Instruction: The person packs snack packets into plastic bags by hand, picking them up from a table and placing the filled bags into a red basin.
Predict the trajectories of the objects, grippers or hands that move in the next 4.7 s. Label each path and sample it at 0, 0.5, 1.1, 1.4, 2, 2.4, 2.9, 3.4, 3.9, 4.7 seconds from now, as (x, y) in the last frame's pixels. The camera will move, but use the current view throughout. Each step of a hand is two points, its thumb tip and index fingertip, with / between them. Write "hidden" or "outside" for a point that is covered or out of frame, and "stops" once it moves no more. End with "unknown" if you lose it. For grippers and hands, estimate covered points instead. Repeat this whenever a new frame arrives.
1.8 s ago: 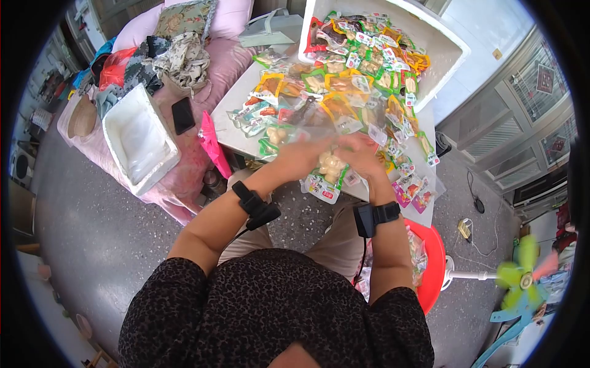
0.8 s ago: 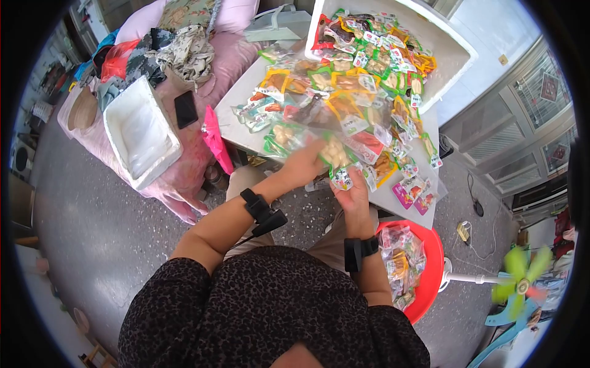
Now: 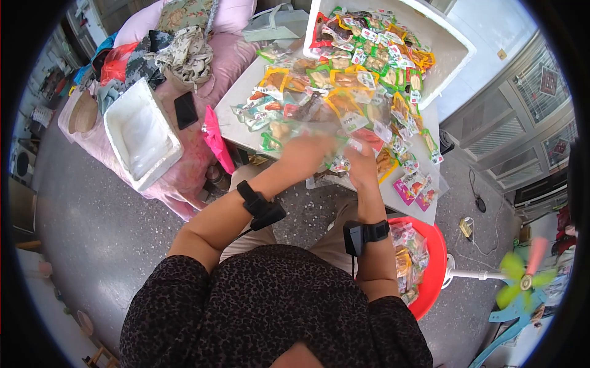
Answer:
clear plastic bag with green snacks: (297, 138) (288, 146) (281, 145) (277, 146) (273, 143) (279, 144) (285, 142) (280, 136) (290, 135) (316, 169)
green packet of pale round snacks: (338, 160) (279, 148) (270, 146) (264, 149) (259, 145) (268, 140) (275, 135) (264, 146) (273, 148) (316, 185)
left hand: (324, 153)/(333, 142) (322, 161)/(329, 148) (311, 166)/(321, 152) (307, 158)/(316, 145) (304, 159)/(308, 141) (255, 160)/(261, 144) (267, 152)/(275, 142) (271, 126)/(273, 120) (274, 131)/(277, 129) (299, 167)/(309, 148)
right hand: (344, 148)/(343, 139) (314, 149)/(310, 147) (303, 144)/(295, 144) (300, 133)/(292, 131) (301, 136)/(297, 128) (295, 133)/(290, 124) (291, 138)/(287, 133) (311, 139)/(311, 136) (320, 139)/(322, 134) (344, 160)/(349, 142)

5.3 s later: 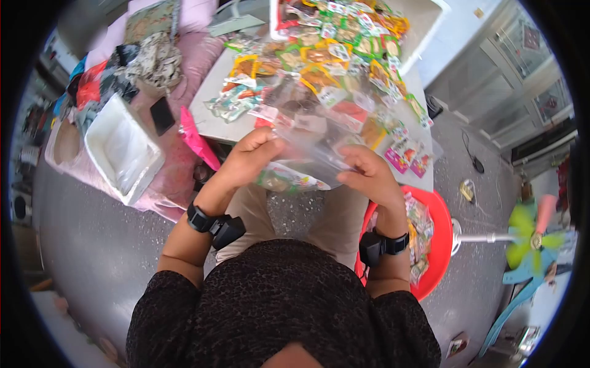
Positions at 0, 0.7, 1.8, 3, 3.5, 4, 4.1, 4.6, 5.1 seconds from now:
clear plastic bag with green snacks: (302, 164) (371, 208) (427, 249) (431, 247) (431, 247) hidden hidden hidden hidden
green packet of pale round snacks: (290, 178) (360, 215) hidden hidden hidden hidden hidden hidden hidden
left hand: (281, 143)/(291, 144) (300, 173)/(302, 175) (268, 177)/(271, 177) (265, 173)/(267, 174) (261, 177)/(263, 178) (198, 157)/(197, 153) (173, 149)/(171, 142) (135, 158)/(129, 153) (137, 155)/(136, 155)
right hand: (342, 175)/(342, 154) (375, 213)/(375, 209) (426, 254)/(426, 254) (417, 273)/(417, 273) (390, 199)/(390, 197) (342, 196)/(343, 190) stops

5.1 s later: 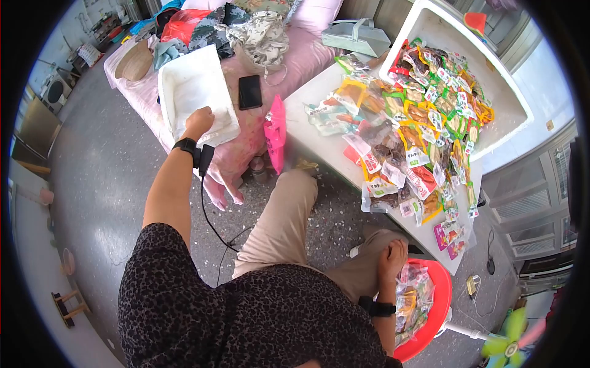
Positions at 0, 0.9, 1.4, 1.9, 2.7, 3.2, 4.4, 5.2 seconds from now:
clear plastic zip bag: (197, 103) (316, 183) (341, 220) (329, 213) (323, 209) (330, 217) (360, 213) (353, 128)
left hand: (212, 116)/(209, 114) (310, 162)/(326, 162) (331, 181)/(344, 183) (318, 201)/(317, 195) (342, 224)/(337, 223) (346, 222)/(340, 226) (336, 223)/(344, 211) (324, 129)/(323, 126)
right hand: (388, 249)/(392, 244) (377, 234)/(379, 225) (374, 235)/(369, 229) (345, 223)/(344, 223) (344, 231)/(341, 222) (350, 224)/(347, 222) (350, 221)/(346, 221) (369, 210)/(363, 212)

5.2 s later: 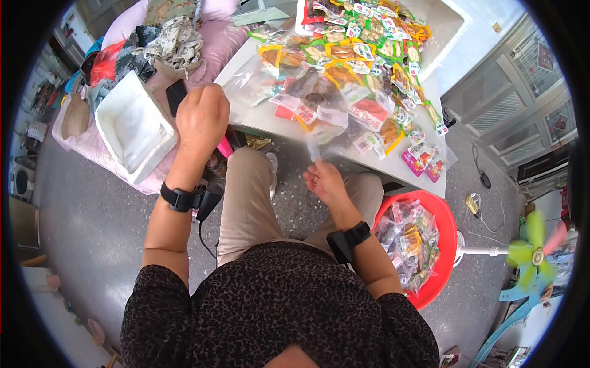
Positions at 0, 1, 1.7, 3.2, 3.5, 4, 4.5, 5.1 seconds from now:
clear plastic zip bag: (251, 85) (282, 132) (289, 124) (294, 136) (299, 141) (291, 115) (292, 105) (294, 99)
dark snack packet with red-and-white label: (329, 144) (327, 154) (356, 131) (338, 111) (329, 108) hidden hidden hidden
left hand: (224, 97)/(221, 95) (295, 139)/(294, 132) (313, 140)/(308, 135) (314, 130)/(312, 132) (314, 131)/(314, 131) (286, 95)/(285, 97) (290, 128)/(293, 111) (294, 125)/(296, 111)
right hand: (318, 159)/(315, 164) (327, 171)/(323, 168) (339, 141)/(339, 139) (341, 131)/(328, 137) (330, 139)/(326, 148) (297, 111)/(294, 108) (303, 122)/(301, 119) (333, 121)/(336, 109)

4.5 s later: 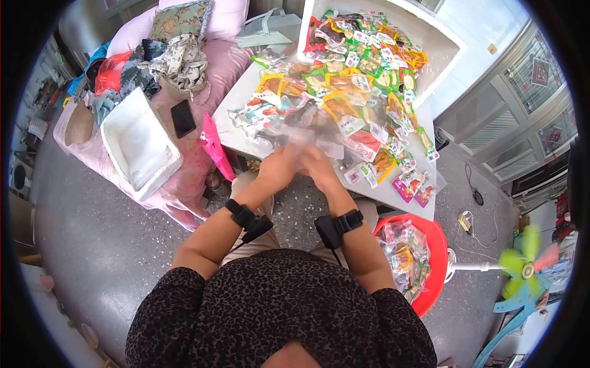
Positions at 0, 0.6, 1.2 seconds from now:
right hand: (302, 156)/(301, 152) (330, 153)/(333, 142) (386, 158)/(384, 154)

